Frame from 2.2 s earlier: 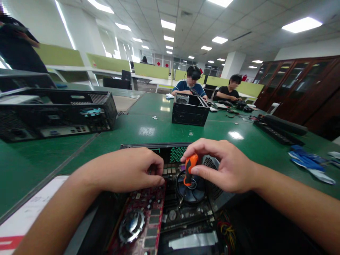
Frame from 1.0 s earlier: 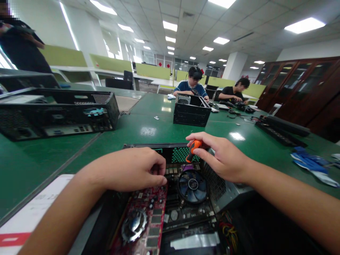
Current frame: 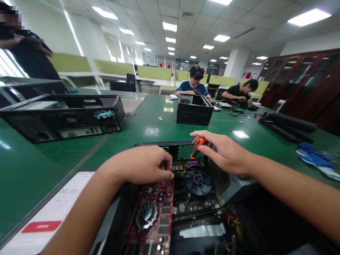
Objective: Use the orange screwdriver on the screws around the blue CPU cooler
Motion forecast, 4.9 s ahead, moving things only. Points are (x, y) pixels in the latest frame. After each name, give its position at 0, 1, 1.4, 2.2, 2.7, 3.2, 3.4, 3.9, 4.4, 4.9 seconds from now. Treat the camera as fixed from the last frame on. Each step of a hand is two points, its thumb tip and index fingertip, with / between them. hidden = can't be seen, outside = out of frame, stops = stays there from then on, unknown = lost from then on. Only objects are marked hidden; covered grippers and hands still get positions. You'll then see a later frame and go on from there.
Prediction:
orange and black screwdriver: (197, 148) (219, 160) (217, 161) (201, 165) (200, 167) (198, 144) (197, 146) (199, 149) (215, 160) (218, 161)
right hand: (197, 149)/(187, 140) (218, 160)/(215, 161) (211, 161)/(209, 164) (197, 164)/(187, 158) (194, 170)/(187, 162) (202, 144)/(191, 136) (200, 146)/(189, 139) (196, 149)/(191, 144) (208, 154)/(208, 155) (210, 160)/(214, 165)

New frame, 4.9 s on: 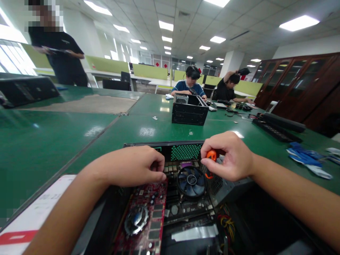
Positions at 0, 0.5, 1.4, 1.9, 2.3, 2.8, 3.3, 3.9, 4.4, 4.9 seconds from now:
orange and black screwdriver: (210, 162) (209, 163) (206, 162) (191, 164) (190, 166) (192, 168) (191, 145) (191, 148) (208, 154) (210, 161)
right hand: (202, 161)/(206, 166) (201, 161)/(206, 166) (200, 163)/(196, 157) (192, 164)/(184, 157) (191, 167)/(182, 162) (183, 178)/(190, 163) (193, 145)/(186, 138) (188, 149)/(184, 145) (206, 152)/(199, 151) (209, 159)/(201, 161)

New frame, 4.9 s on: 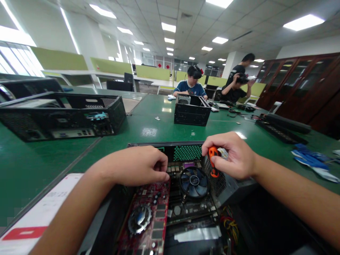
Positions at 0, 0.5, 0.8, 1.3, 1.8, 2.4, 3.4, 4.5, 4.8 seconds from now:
orange and black screwdriver: (214, 161) (212, 163) (215, 158) (212, 161) (211, 162) (212, 163) (193, 169) (195, 171) (193, 149)
right hand: (212, 159)/(205, 161) (211, 159)/(204, 161) (215, 154)/(204, 154) (214, 159)/(206, 162) (212, 162)/(205, 163) (214, 162)/(207, 164) (193, 169)/(184, 162) (185, 178)/(193, 166) (195, 147)/(186, 141)

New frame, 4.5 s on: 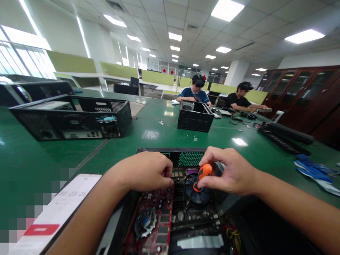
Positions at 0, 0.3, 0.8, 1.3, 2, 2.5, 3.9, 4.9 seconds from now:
orange and black screwdriver: (202, 177) (199, 156) (198, 155) (199, 155) (198, 156) (200, 156) (217, 171) (219, 172)
right hand: (192, 184)/(199, 172) (201, 154)/(193, 148) (198, 153)/(191, 147) (198, 154)/(191, 148) (198, 154)/(191, 149) (199, 156)/(190, 150) (220, 169)/(212, 173) (221, 171)/(215, 174)

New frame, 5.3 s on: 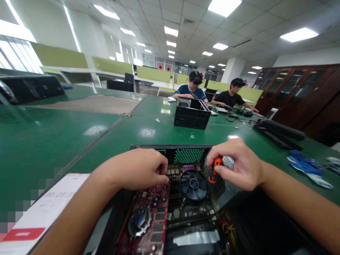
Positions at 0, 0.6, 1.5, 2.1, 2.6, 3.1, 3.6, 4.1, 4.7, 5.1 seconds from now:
orange and black screwdriver: (215, 170) (206, 167) (200, 173) (198, 153) (194, 154) (195, 153) (218, 169) (215, 169) (216, 170) (205, 166)
right hand: (216, 171)/(211, 172) (198, 171)/(200, 161) (189, 181)/(200, 168) (200, 152)/(190, 146) (196, 153)/(186, 149) (196, 153)/(184, 144) (207, 158)/(212, 167) (204, 162)/(209, 169) (206, 167)/(207, 170) (207, 161)/(200, 157)

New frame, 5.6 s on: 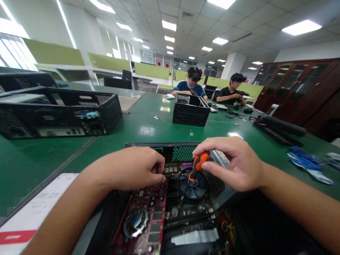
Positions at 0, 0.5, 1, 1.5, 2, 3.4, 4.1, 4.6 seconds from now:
orange and black screwdriver: (197, 166) (196, 167) (192, 165) (192, 152) (192, 147) (215, 165) (203, 162) (195, 168)
right hand: (202, 164)/(193, 162) (201, 167)/(192, 165) (192, 162)/(179, 154) (195, 150)/(182, 144) (192, 145)/(183, 136) (219, 167)/(211, 169) (201, 162)/(198, 154) (195, 170)/(190, 164)

